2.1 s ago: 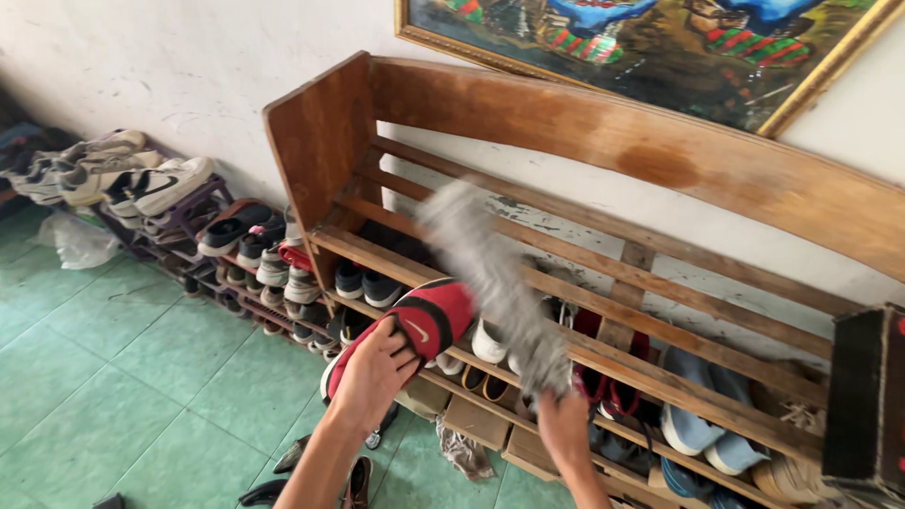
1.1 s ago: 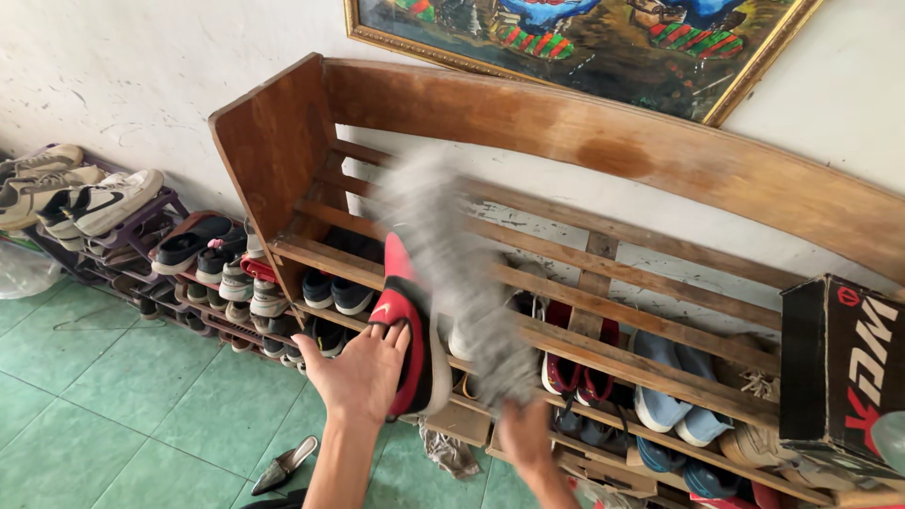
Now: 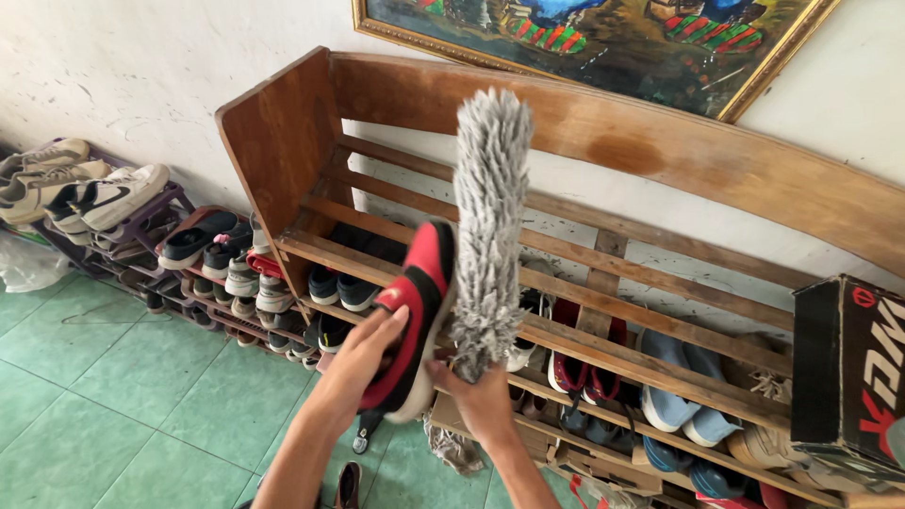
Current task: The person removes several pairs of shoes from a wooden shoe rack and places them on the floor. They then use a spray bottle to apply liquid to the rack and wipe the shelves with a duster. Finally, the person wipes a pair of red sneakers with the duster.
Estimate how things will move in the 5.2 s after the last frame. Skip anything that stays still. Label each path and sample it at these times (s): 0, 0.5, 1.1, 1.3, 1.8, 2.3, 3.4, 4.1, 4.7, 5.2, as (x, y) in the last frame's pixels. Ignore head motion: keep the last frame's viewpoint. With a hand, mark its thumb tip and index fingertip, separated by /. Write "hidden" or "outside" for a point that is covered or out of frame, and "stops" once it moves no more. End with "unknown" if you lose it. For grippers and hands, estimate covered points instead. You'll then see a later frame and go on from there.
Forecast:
red and black slip-on sneaker: (412, 320) (380, 333) (380, 340) (367, 301) (287, 287) (356, 304) (381, 316) (413, 355) (407, 337) (432, 344)
gray fluffy duster: (489, 236) (397, 306) (409, 301) (494, 266) (391, 308) (473, 294) (476, 259) (440, 284) (494, 306) (543, 265)
left hand: (402, 314)/(411, 306) (280, 321)/(366, 303) (263, 324)/(373, 298) (266, 341)/(350, 293) (242, 357)/(319, 284) (236, 338)/(338, 297) (365, 375)/(381, 347) (374, 387)/(399, 374) (368, 379)/(378, 369) (418, 409)/(436, 368)
right hand: (428, 366)/(440, 342) (482, 382)/(479, 379) (503, 370)/(509, 360) (517, 364)/(519, 388) (490, 373)/(486, 375) (513, 388)/(513, 416) (541, 367)/(532, 367) (537, 359)/(531, 361) (548, 379)/(557, 398) (489, 330)/(497, 338)

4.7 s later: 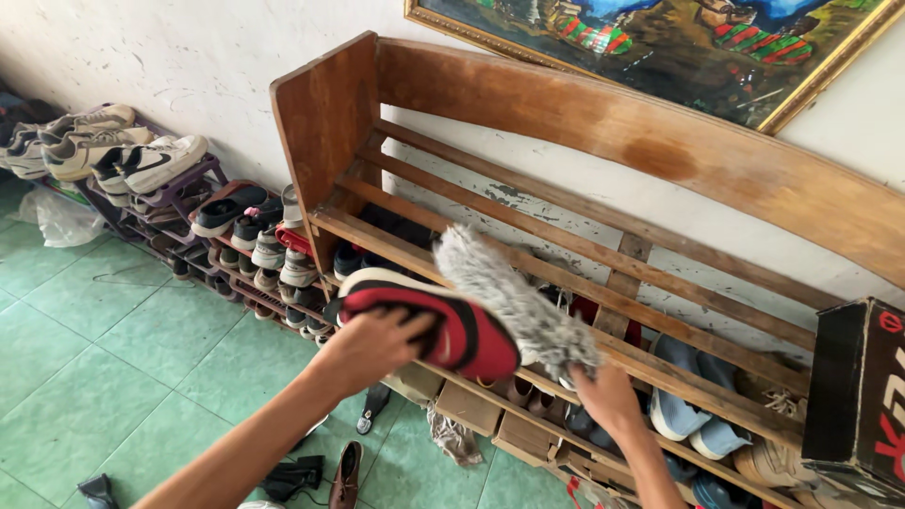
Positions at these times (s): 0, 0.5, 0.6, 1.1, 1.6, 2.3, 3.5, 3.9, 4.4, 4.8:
red and black slip-on sneaker: (431, 320) (457, 328) (461, 329) (468, 327) (399, 315) (311, 299) (374, 335) (371, 293) (381, 299) (405, 313)
gray fluffy duster: (515, 300) (572, 260) (577, 260) (606, 217) (399, 285) (412, 269) (408, 318) (440, 283) (465, 261) (455, 275)
left hand: (392, 356)/(401, 348) (441, 388)/(460, 350) (439, 389)/(460, 352) (411, 309)/(458, 335) (364, 300)/(389, 302) (325, 313)/(331, 316) (346, 322)/(381, 315) (341, 309)/(373, 297) (366, 303)/(403, 305) (375, 294)/(406, 307)
right hand: (563, 375)/(570, 395) (513, 319)/(520, 329) (508, 318)/(516, 325) (538, 292)/(529, 300) (506, 381)/(506, 379) (484, 375)/(478, 389) (486, 388)/(483, 397) (486, 377)/(480, 393) (503, 371)/(494, 381) (534, 363)/(530, 366)

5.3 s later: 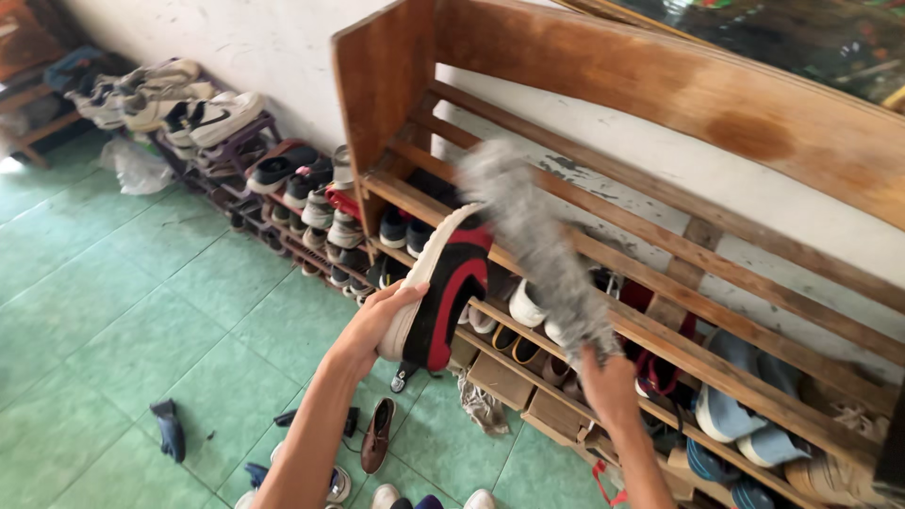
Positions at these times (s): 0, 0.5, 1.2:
red and black slip-on sneaker: (441, 287) (415, 294) (426, 297)
gray fluffy duster: (537, 250) (520, 226) (519, 237)
left hand: (419, 286)/(432, 284) (403, 308)/(392, 277) (422, 316)/(398, 275)
right hand: (585, 349)/(586, 363) (560, 340)/(555, 340) (564, 353)/(560, 345)

